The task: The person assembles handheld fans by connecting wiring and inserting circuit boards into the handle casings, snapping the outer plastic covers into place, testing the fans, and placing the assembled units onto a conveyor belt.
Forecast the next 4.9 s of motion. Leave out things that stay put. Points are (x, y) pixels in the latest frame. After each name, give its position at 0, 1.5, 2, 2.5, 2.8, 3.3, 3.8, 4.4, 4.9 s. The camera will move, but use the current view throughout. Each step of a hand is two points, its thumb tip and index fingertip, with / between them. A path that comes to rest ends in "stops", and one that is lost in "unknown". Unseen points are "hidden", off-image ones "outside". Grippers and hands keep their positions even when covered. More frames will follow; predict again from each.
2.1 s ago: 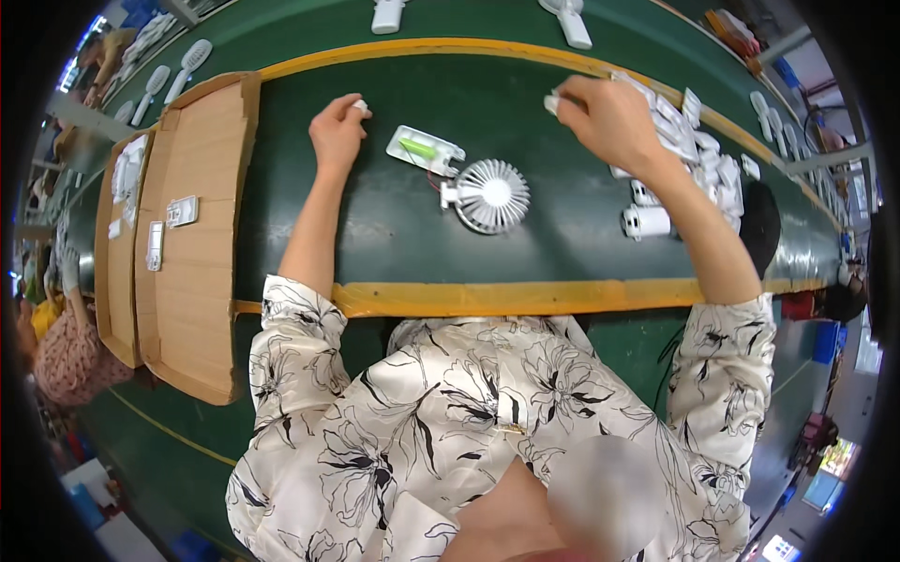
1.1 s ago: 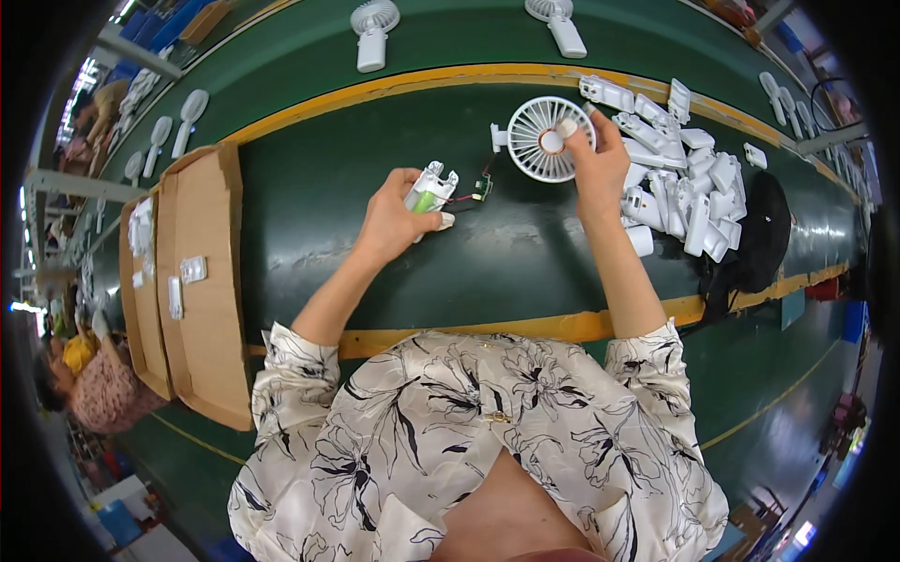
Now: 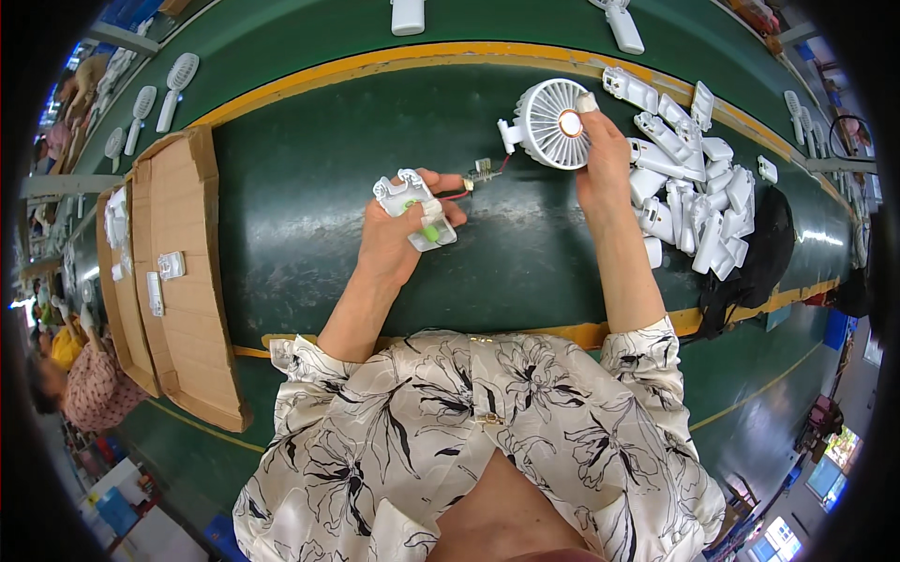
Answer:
round white fan head: (557, 124) (514, 148) (500, 161) (458, 145) (446, 151) (461, 154) (456, 143) (468, 150) (470, 151)
white handle casing with green battery: (416, 212) (453, 239) (462, 245) (446, 245) (443, 245) (456, 249) (463, 247) (479, 249) (481, 251)
left hand: (427, 206)/(433, 176) (470, 229)/(481, 213) (479, 225)/(488, 210) (452, 194)/(463, 203) (439, 189)/(459, 202) (452, 200)/(471, 209) (449, 197)/(468, 192) (454, 194)/(477, 198) (458, 197)/(482, 201)
right hand: (585, 107)/(572, 104) (522, 121)/(513, 116) (499, 135)/(493, 127) (512, 140)/(512, 124) (482, 216)/(490, 192) (487, 213)/(488, 203) (486, 241)/(482, 234) (506, 215)/(504, 203) (515, 212)/(504, 203)

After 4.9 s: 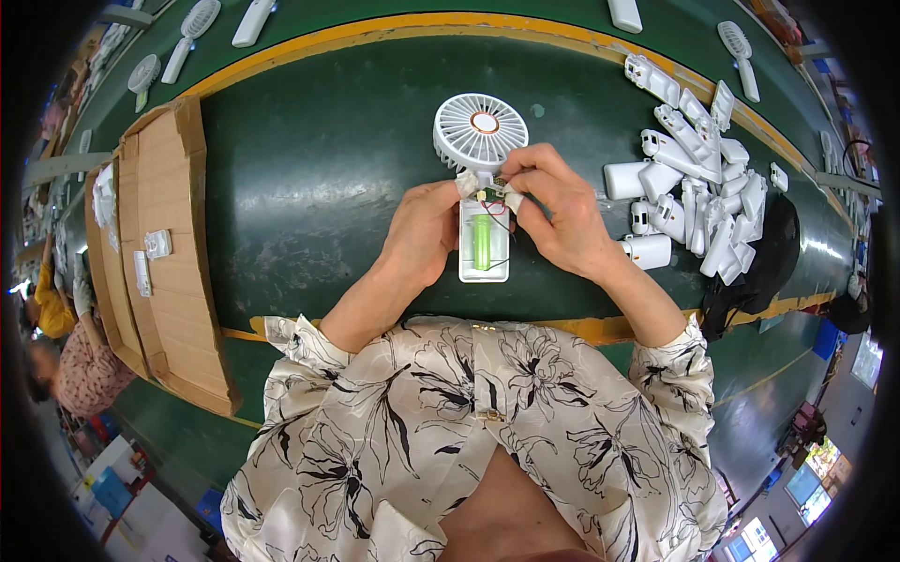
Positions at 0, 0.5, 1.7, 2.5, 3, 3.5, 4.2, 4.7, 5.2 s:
round white fan head: (481, 131) (481, 133) (483, 141) (400, 110) (409, 117) (452, 130) (439, 136) (441, 135) (455, 143)
white handle casing with green battery: (484, 236) (486, 238) (493, 243) (463, 195) (466, 207) (469, 232) (467, 234) (473, 232) (493, 240)
white handle cover: (651, 79) (651, 79) (651, 79) (651, 79) (651, 79) (651, 79) (649, 75) (535, 183) (530, 211)
left hand: (465, 180)/(491, 185) (468, 180)/(490, 189) (482, 204)/(494, 205) (441, 168)/(447, 149) (445, 175)/(455, 158) (464, 194)/(474, 185) (453, 200)/(468, 191) (452, 195)/(471, 187) (473, 194)/(491, 195)
right hand: (527, 200)/(516, 191) (525, 198)/(513, 190) (511, 227)/(513, 216) (480, 262)/(504, 193) (502, 248)/(493, 208) (515, 272)/(508, 246) (638, 84)/(638, 66) (551, 217)/(551, 160) (544, 249)/(563, 196)

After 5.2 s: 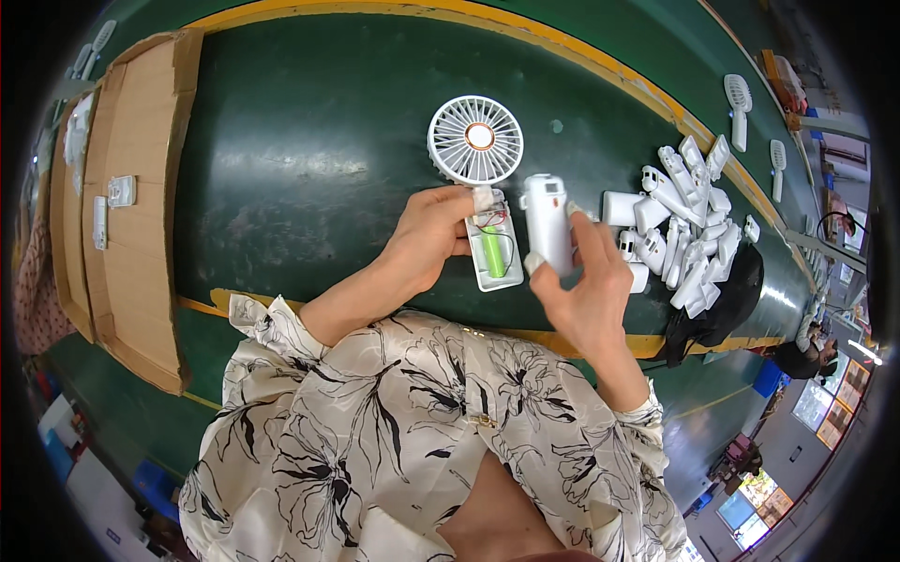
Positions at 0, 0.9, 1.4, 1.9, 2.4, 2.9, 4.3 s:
round white fan head: (475, 139) (477, 137) (478, 118) (504, 122) (514, 115) (690, 32) (786, 117)
white handle casing with green battery: (494, 244) (490, 241) (502, 231) (520, 240) (539, 230) (698, 72) (765, 139)
white handle cover: (548, 225) (497, 235) (503, 227) (515, 233) (532, 224) (699, 69) (765, 138)
round white fan head: outside outside outside outside outside outside (615, 182)
left hand: (484, 195)/(497, 198) (483, 183)/(503, 199) (485, 186)/(497, 180) (495, 211)/(507, 180) (496, 205)/(505, 179) (492, 244)/(514, 229) (494, 254)/(517, 241)
right hand: (546, 263)/(574, 215) (504, 270)/(521, 224) (505, 249)/(531, 217) (488, 236)/(482, 219) (501, 228)/(492, 212) (681, 72)/(698, 74) (589, 201)/(643, 160)

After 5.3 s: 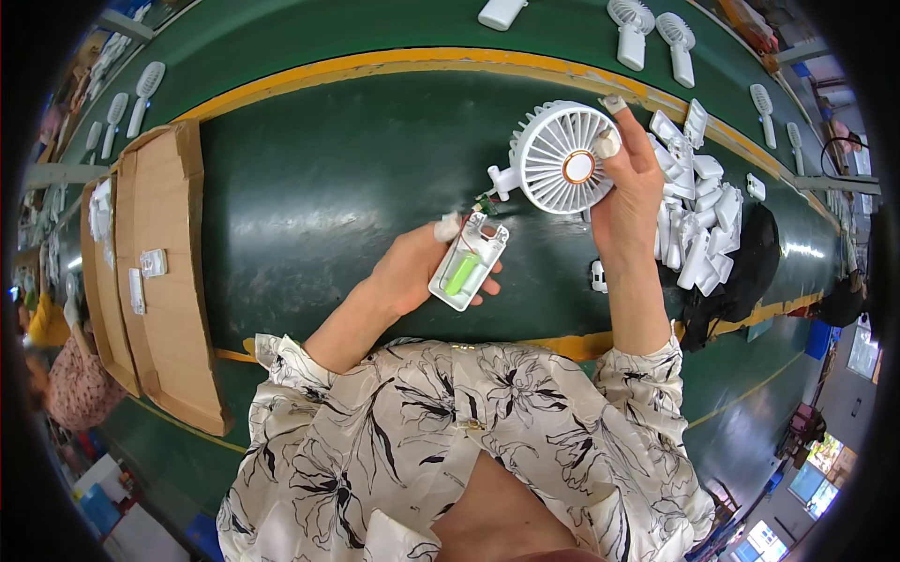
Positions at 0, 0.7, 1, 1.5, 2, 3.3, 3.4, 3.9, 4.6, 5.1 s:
round white fan head: (565, 157) (543, 178) (501, 171) (459, 147) (459, 151) (458, 152) (455, 155) (459, 164) stops
white handle casing with green battery: (468, 261) (455, 243) (464, 255) (441, 255) (439, 255) (453, 258) (455, 259) (464, 262) stops
left hand: (453, 218)/(493, 237) (467, 233)/(474, 208) (479, 248)/(490, 224) (451, 202)/(464, 208) (446, 200)/(464, 210) (448, 203)/(467, 204) (447, 208)/(466, 208) (443, 202)/(472, 208) (451, 203)/(472, 210) (451, 203)/(470, 216)
right hand: (600, 141)/(612, 106) (563, 138)/(557, 119) (513, 130)/(507, 120) (527, 155)/(534, 128) (484, 225)/(487, 208) (481, 251)/(478, 244) (481, 250)/(478, 243) (499, 228)/(491, 217) (501, 223)/(486, 215) (495, 242)/(493, 229)

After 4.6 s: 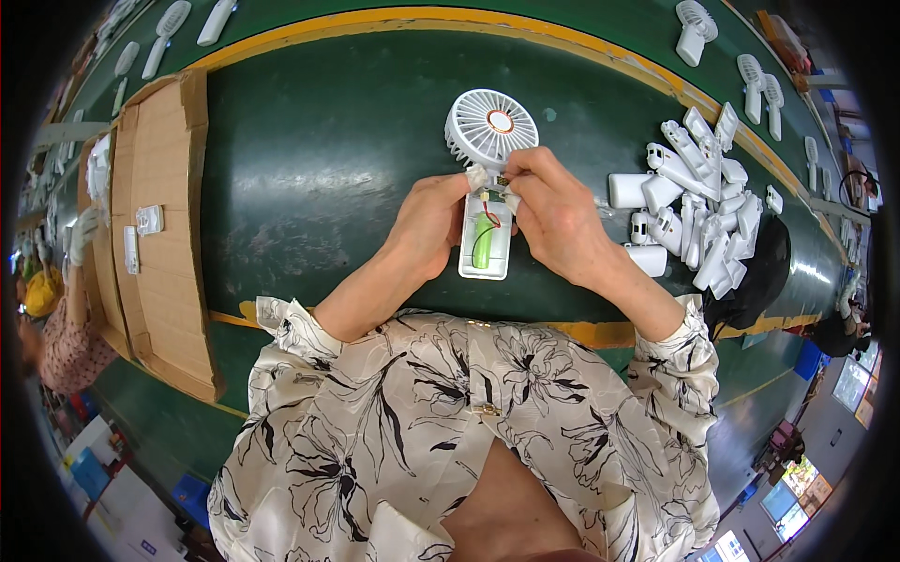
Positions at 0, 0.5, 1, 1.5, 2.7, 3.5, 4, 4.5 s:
round white fan head: (492, 129) (491, 131) (493, 135) (495, 138) (484, 116) (470, 120) (466, 131) (478, 130)
white handle cover: (685, 146) (685, 146) (685, 146) (685, 146) (685, 146) (685, 146) (682, 141) (530, 187)
left hand: (478, 171)/(498, 180) (478, 171)/(496, 187) (494, 205)/(501, 202) (487, 200)/(498, 201) (484, 187)/(494, 174) (473, 185)/(485, 179) (471, 194)/(486, 185) (486, 190)/(500, 187)
right hand: (529, 198)/(516, 188) (521, 217)/(520, 203) (515, 228)/(518, 212) (521, 214)/(523, 208) (540, 222)/(534, 180) (572, 218)/(563, 179) (692, 157)/(691, 137) (537, 213)/(547, 160)

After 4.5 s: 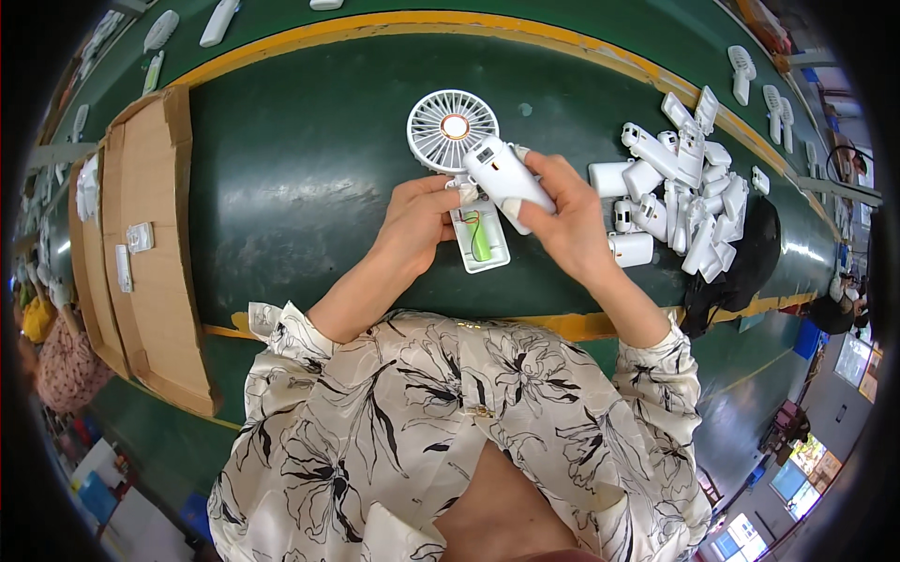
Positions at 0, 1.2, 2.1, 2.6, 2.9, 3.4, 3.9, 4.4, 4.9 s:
round white fan head: (453, 131) (461, 132) (436, 110) (445, 115) (448, 111) (451, 114) (447, 107) (444, 112) (454, 107)
white handle casing with green battery: (478, 230) (480, 226) (481, 212) (484, 219) (486, 218) (490, 214) (484, 209) (484, 214) (494, 217)
white handle cover: (508, 183) (485, 218) (483, 208) (487, 215) (488, 214) (493, 211) (487, 207) (487, 209) (499, 213)
left hand: (465, 189)/(478, 185) (453, 162)/(484, 174) (463, 165)/(479, 157) (468, 175)/(485, 164) (480, 192)/(486, 162) (485, 193)/(491, 168) (479, 187)/(485, 164) (473, 192)/(483, 167) (461, 160)/(493, 158)
right hand: (516, 207)/(523, 155) (484, 243)/(509, 212) (478, 219)/(477, 205) (476, 231)/(470, 213) (476, 225)/(470, 208) (478, 221)/(473, 205) (470, 216)/(465, 201) (470, 217)/(466, 202) (501, 210)/(465, 214)

